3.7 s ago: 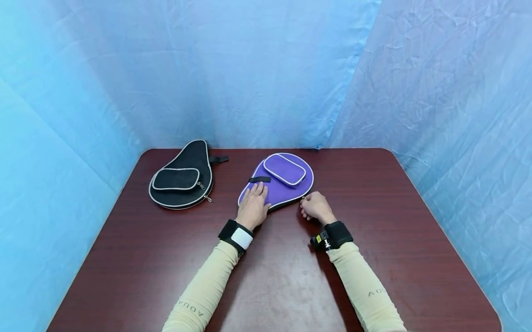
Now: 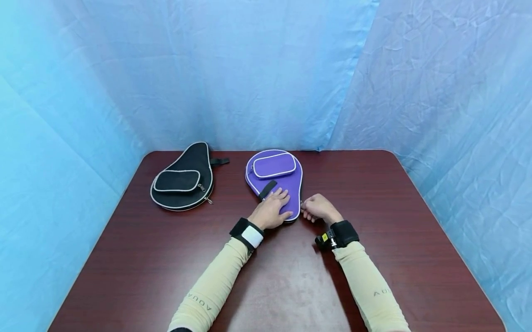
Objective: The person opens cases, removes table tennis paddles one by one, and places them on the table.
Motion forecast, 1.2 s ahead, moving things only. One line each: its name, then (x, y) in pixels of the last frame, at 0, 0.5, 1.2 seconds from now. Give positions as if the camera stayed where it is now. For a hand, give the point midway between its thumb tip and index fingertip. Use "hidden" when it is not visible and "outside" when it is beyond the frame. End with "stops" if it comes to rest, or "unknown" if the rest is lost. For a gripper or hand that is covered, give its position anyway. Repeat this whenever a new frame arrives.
right hand: (304, 210) (301, 221) (289, 234)

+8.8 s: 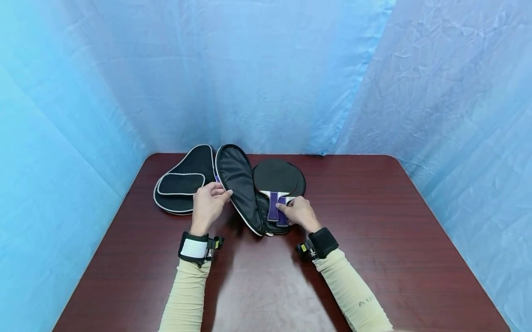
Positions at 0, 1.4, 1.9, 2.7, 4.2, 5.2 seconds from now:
black paddle with purple handle: (275, 184) (280, 184) (284, 185) (318, 173) (364, 179) (364, 178)
right hand: (285, 211) (286, 207) (289, 202) (323, 189) (369, 191) (372, 194)

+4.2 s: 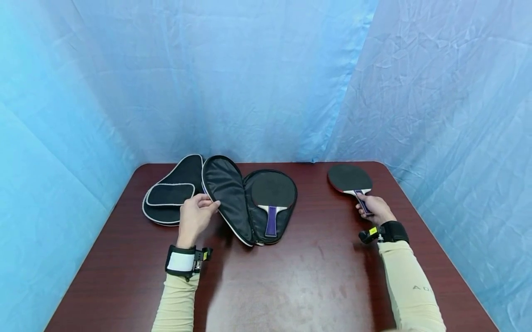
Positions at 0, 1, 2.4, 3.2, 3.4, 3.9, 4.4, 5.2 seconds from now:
right hand: (357, 196) (361, 200) (302, 201) (268, 219) (271, 217) (272, 214) (271, 209) (279, 205)

